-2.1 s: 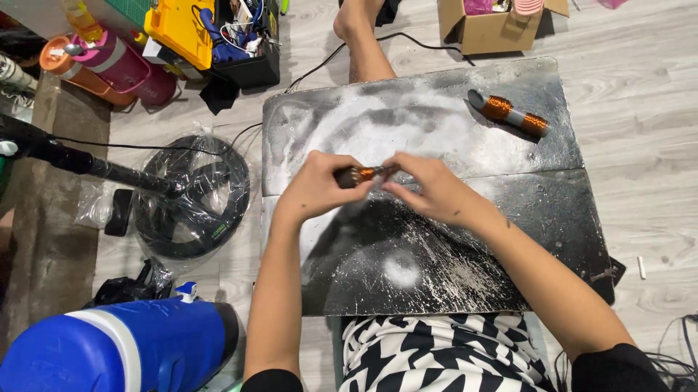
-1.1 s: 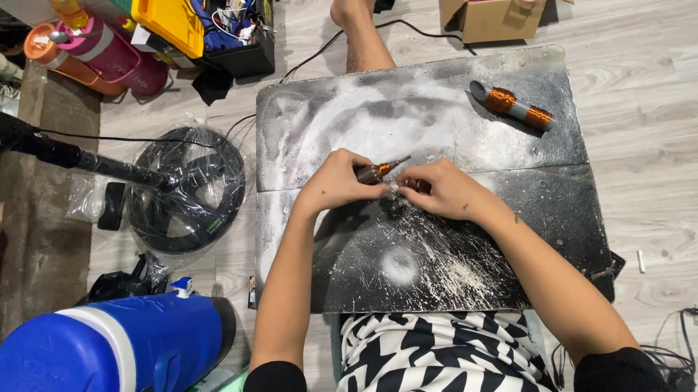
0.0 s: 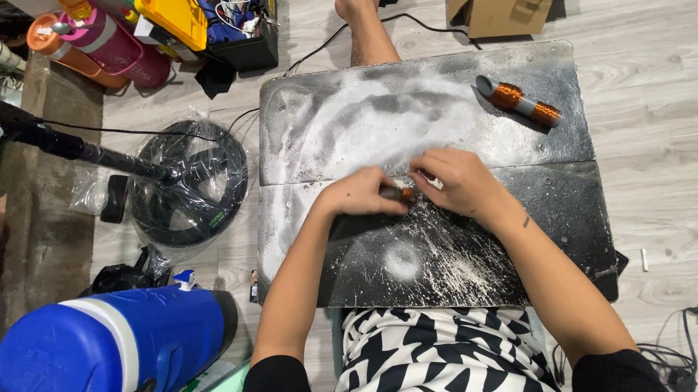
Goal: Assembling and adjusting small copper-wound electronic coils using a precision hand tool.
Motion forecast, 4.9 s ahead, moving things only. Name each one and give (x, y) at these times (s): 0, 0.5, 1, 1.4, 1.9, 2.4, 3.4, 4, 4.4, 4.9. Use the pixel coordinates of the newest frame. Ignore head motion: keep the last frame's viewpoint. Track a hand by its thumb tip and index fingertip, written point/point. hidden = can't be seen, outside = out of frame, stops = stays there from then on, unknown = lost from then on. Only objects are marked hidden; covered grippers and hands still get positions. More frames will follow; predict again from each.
small copper-wound coil with metal shaft: (402, 194) (397, 193) (393, 158) (384, 140) (381, 136) (376, 134) (380, 144) (391, 166) (408, 201) (394, 164)
left hand: (401, 214)/(392, 208) (395, 213)/(392, 204) (398, 174)/(398, 165) (394, 145)/(393, 157) (389, 140)/(392, 149) (385, 138)/(386, 146) (389, 151)/(390, 156) (396, 178)/(396, 180) (407, 216)/(397, 214) (399, 188)/(389, 184)
right hand: (414, 173)/(412, 167) (411, 174)/(410, 170) (412, 176)/(411, 173) (430, 154)/(418, 143) (430, 149)/(420, 144) (426, 168)/(416, 167) (415, 172)/(412, 153) (413, 169)/(407, 166) (418, 172)/(414, 172) (415, 175)/(409, 172)

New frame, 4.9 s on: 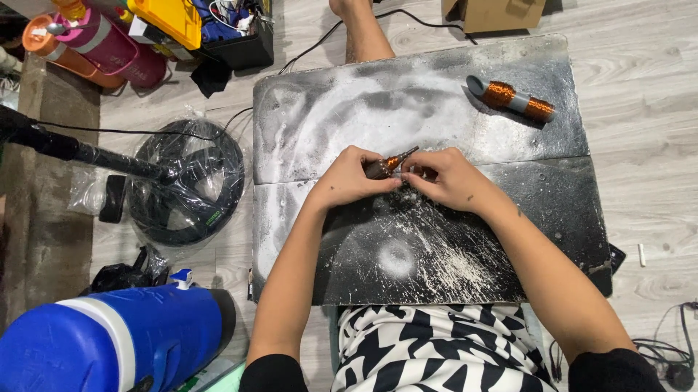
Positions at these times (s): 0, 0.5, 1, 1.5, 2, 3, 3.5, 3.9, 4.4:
small copper-wound coil with metal shaft: (389, 163) (403, 194) (388, 158) (395, 164) (397, 166) (399, 168) (398, 168) (392, 162) (378, 160)
black smartphone: (616, 257) (616, 257) (616, 257) (616, 257) (623, 254) (609, 261) (597, 278) (618, 284) (618, 284)
left hand: (394, 187)/(384, 183) (403, 209)/(391, 205) (392, 167)/(393, 171) (403, 174)/(399, 181) (403, 177)/(399, 183) (402, 177)/(401, 182) (404, 179)/(399, 184) (398, 173)/(395, 179) (381, 170)/(381, 175)
right hand: (410, 174)/(404, 171) (411, 170)/(408, 169) (414, 178)/(412, 171) (660, 232)/(663, 228) (591, 256)/(645, 243) (585, 257)/(629, 250) (615, 258)/(663, 263) (697, 208)/outside (399, 173)/(397, 171)

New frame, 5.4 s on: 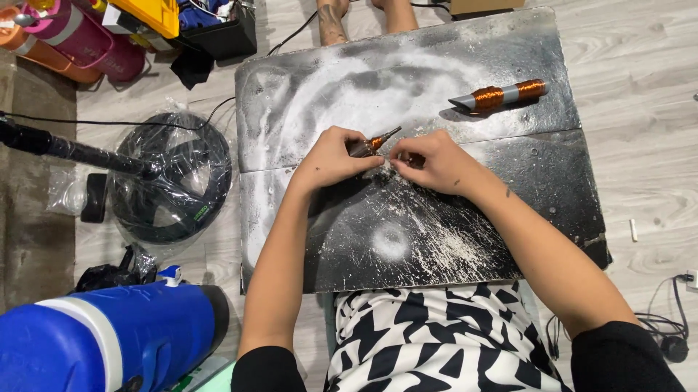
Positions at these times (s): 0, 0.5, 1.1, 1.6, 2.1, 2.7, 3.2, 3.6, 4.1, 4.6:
small copper-wound coil with metal shaft: (373, 144) (391, 188) (372, 143) (392, 175) (374, 147) (382, 153) (384, 180) (380, 158) (375, 137) (344, 118)
gray pipe spool of copper wire: (501, 97) (501, 97) (501, 97) (501, 97) (501, 97) (501, 97) (501, 97) (501, 97) (501, 97) (453, 137)
left hand: (380, 165)/(367, 159) (386, 205)/(382, 198) (372, 161)/(370, 156) (390, 191)/(383, 187) (375, 166)/(373, 161) (384, 170)/(377, 170) (381, 198)/(384, 186) (382, 175)/(374, 170) (387, 145)/(383, 146) (354, 125)/(353, 123)
right hand: (396, 163)/(394, 160) (400, 152)/(398, 151) (396, 161)/(390, 157) (405, 150)/(403, 149) (398, 159)/(394, 156) (398, 159)/(393, 158) (398, 155)/(392, 153) (397, 163)/(389, 159) (407, 153)/(399, 148) (442, 153)/(442, 122)

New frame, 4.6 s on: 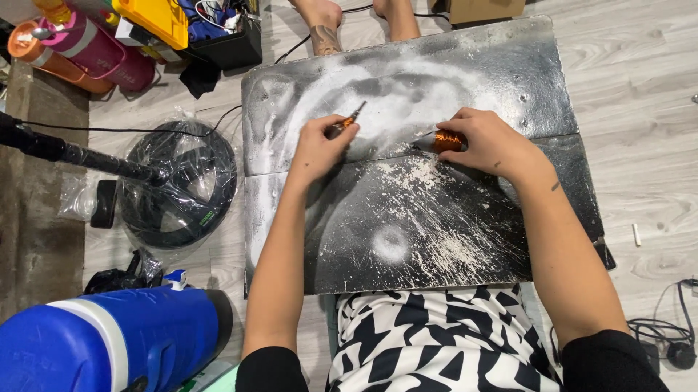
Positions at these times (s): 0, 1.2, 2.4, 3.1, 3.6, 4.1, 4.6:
small copper-wound coil with metal shaft: (346, 123) (281, 130) (377, 173) (382, 165) (371, 159) (392, 184) (376, 157)
gray pipe spool of copper wire: (453, 142) (483, 117) stops
left hand: (356, 130)/(354, 128) (301, 137)/(298, 127) (382, 184)/(379, 179) (385, 177)/(372, 182) (375, 174)/(371, 169) (391, 195)/(382, 197) (380, 177)/(373, 172)
right hand: (442, 157)/(442, 127) (480, 111)/(449, 83) (406, 189)/(400, 191) (402, 179)/(400, 178) (399, 172)/(391, 169) (407, 164)/(405, 165) (398, 172)/(394, 171)

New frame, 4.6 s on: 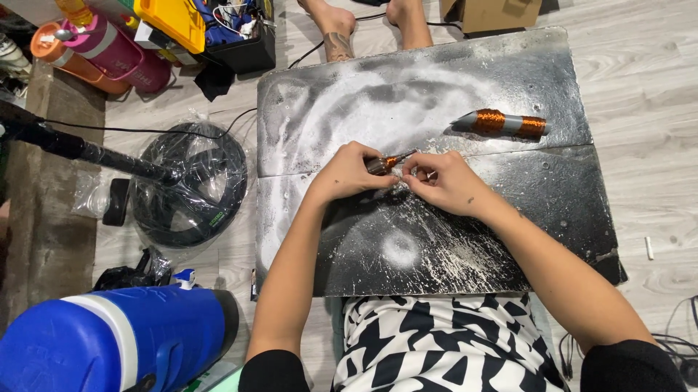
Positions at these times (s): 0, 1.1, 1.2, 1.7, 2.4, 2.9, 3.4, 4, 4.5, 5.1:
small copper-wound coil with metal shaft: (387, 163) (398, 173) (394, 167) (396, 179) (394, 164) (397, 187) (401, 170) (400, 189) (393, 165) (405, 186)
left hand: (391, 183)/(384, 177) (402, 183)/(392, 183) (401, 182)/(389, 180) (402, 191)/(399, 183) (402, 181)/(389, 174) (403, 196)/(397, 190) (410, 185)/(397, 177) (405, 198)/(402, 190) (399, 180)/(389, 171) (403, 197)/(398, 194)
right hand: (409, 178)/(404, 177) (413, 181)/(411, 180) (412, 180)/(412, 178) (413, 170)/(408, 165) (410, 179)/(409, 176) (417, 166)/(411, 163) (412, 180)/(414, 178) (415, 170)/(411, 168) (414, 182)/(412, 179) (417, 169)/(417, 168)

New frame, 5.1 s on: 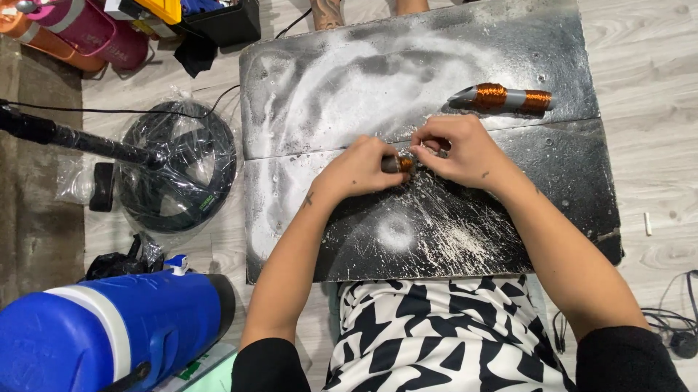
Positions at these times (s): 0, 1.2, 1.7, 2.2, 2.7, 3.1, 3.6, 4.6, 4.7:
small copper-wound coil with metal shaft: (401, 164) (397, 156) (391, 152) (400, 177) (380, 140) (399, 185) (388, 136) (247, 93) (205, 96)
gray pipe spool of copper wire: (503, 99) (503, 99) (503, 99) (503, 99) (503, 99) (503, 99) (503, 99) (487, 94) (494, 89)
left hand: (400, 177)/(394, 173) (397, 169)/(391, 167) (391, 167)/(390, 161) (397, 192)/(388, 189) (380, 159)/(379, 151) (396, 201)/(394, 191) (396, 144)/(392, 149) (258, 88)/(253, 90) (218, 89)/(212, 95)
right hand: (415, 147)/(415, 145) (412, 156)/(406, 151) (413, 152)/(406, 144) (407, 157)/(405, 155) (407, 159)/(399, 154) (409, 152)/(404, 148) (408, 156)/(402, 153) (488, 102)/(482, 76) (496, 99)/(490, 72)

